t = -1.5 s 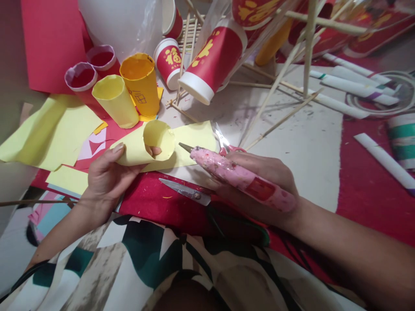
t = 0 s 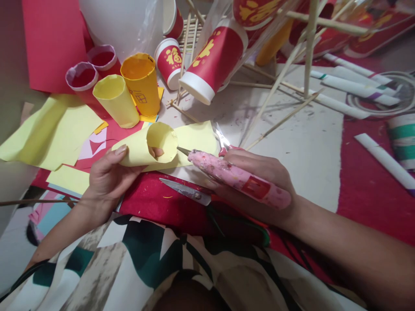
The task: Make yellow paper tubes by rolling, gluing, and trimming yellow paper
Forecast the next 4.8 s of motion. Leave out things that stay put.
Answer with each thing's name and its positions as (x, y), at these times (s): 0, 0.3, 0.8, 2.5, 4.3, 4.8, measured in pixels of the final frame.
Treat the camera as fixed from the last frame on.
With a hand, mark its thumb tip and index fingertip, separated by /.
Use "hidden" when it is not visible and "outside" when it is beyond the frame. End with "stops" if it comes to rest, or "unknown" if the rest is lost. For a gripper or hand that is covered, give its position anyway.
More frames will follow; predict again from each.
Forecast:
pink hot glue gun: (238, 177) (238, 177) (239, 179) hidden (239, 191) (239, 192)

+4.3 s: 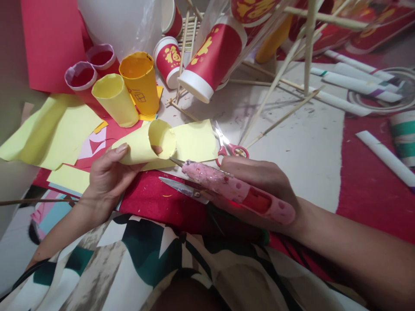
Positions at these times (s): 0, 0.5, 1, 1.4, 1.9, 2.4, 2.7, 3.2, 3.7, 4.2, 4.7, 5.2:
yellow paper tube: (145, 143) (146, 144) (149, 150) (152, 156) stops
pink hot glue gun: (237, 189) (237, 190) (243, 179) (249, 170) (245, 167) (245, 168) (246, 168) (246, 171) (246, 173) stops
left hand: (127, 146)/(138, 145) (129, 147)/(137, 144) (143, 156)/(144, 157) (152, 166)/(153, 153) stops

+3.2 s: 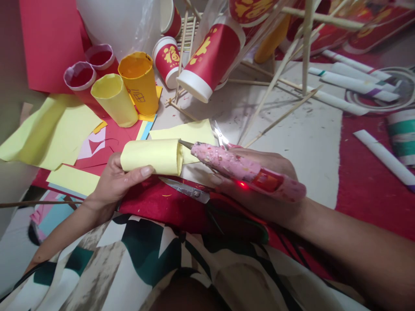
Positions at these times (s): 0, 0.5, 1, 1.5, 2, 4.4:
right hand: (206, 175)/(210, 179) (206, 176)/(214, 183) (206, 177)/(211, 182) (205, 179)/(208, 181) (205, 178)/(215, 186) unknown

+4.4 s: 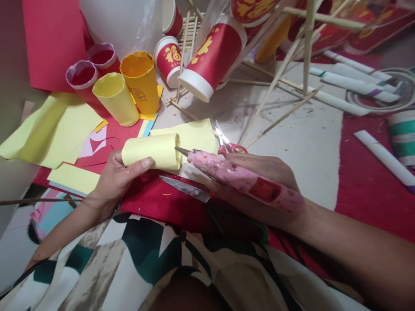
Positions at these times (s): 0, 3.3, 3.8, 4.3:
left hand: (154, 159)/(155, 149) (154, 157)/(160, 142) stops

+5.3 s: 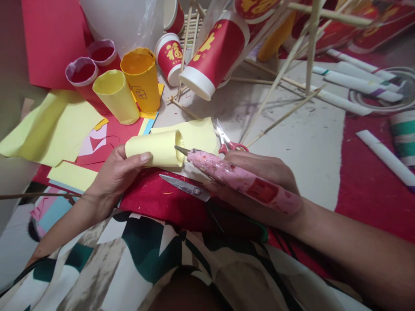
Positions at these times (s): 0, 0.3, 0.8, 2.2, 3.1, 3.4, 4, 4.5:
yellow paper tube: (154, 149) (154, 148) (153, 147) (152, 145) (152, 144) (152, 144) (151, 142) (151, 141)
pink hot glue gun: (242, 179) (241, 179) (240, 182) (237, 186) stops
left hand: (154, 152)/(162, 142) (154, 153)/(162, 141) (155, 152)/(159, 143) (151, 148)/(155, 144) (147, 144)/(152, 140) (146, 144)/(150, 138) (144, 143)/(147, 134) (141, 142)/(144, 130)
right hand: (205, 177)/(219, 188) (204, 179)/(224, 191) (205, 185)/(224, 193) (203, 187)/(234, 198) (204, 189)/(233, 200) stops

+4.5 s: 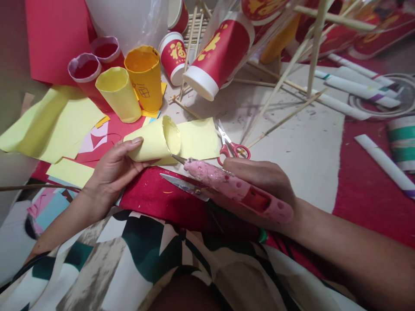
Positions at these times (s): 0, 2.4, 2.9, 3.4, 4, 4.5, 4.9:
yellow paper tube: (153, 139) (27, 100) hidden (96, 119) (147, 127) (149, 135) (150, 140)
pink hot glue gun: (237, 187) (323, 189) (314, 188) (305, 186) stops
yellow paper strip: (194, 140) (194, 140) (194, 140) (162, 154) (181, 158) (179, 153) (181, 152)
left hand: (143, 140)/(146, 128) (40, 110)/(57, 88) unknown
right hand: (208, 189)/(232, 199) (292, 189)/(319, 190) (220, 174)/(208, 142) (192, 155)/(187, 152) (189, 187)/(191, 165) (189, 183)/(190, 164) (192, 179)/(191, 163)

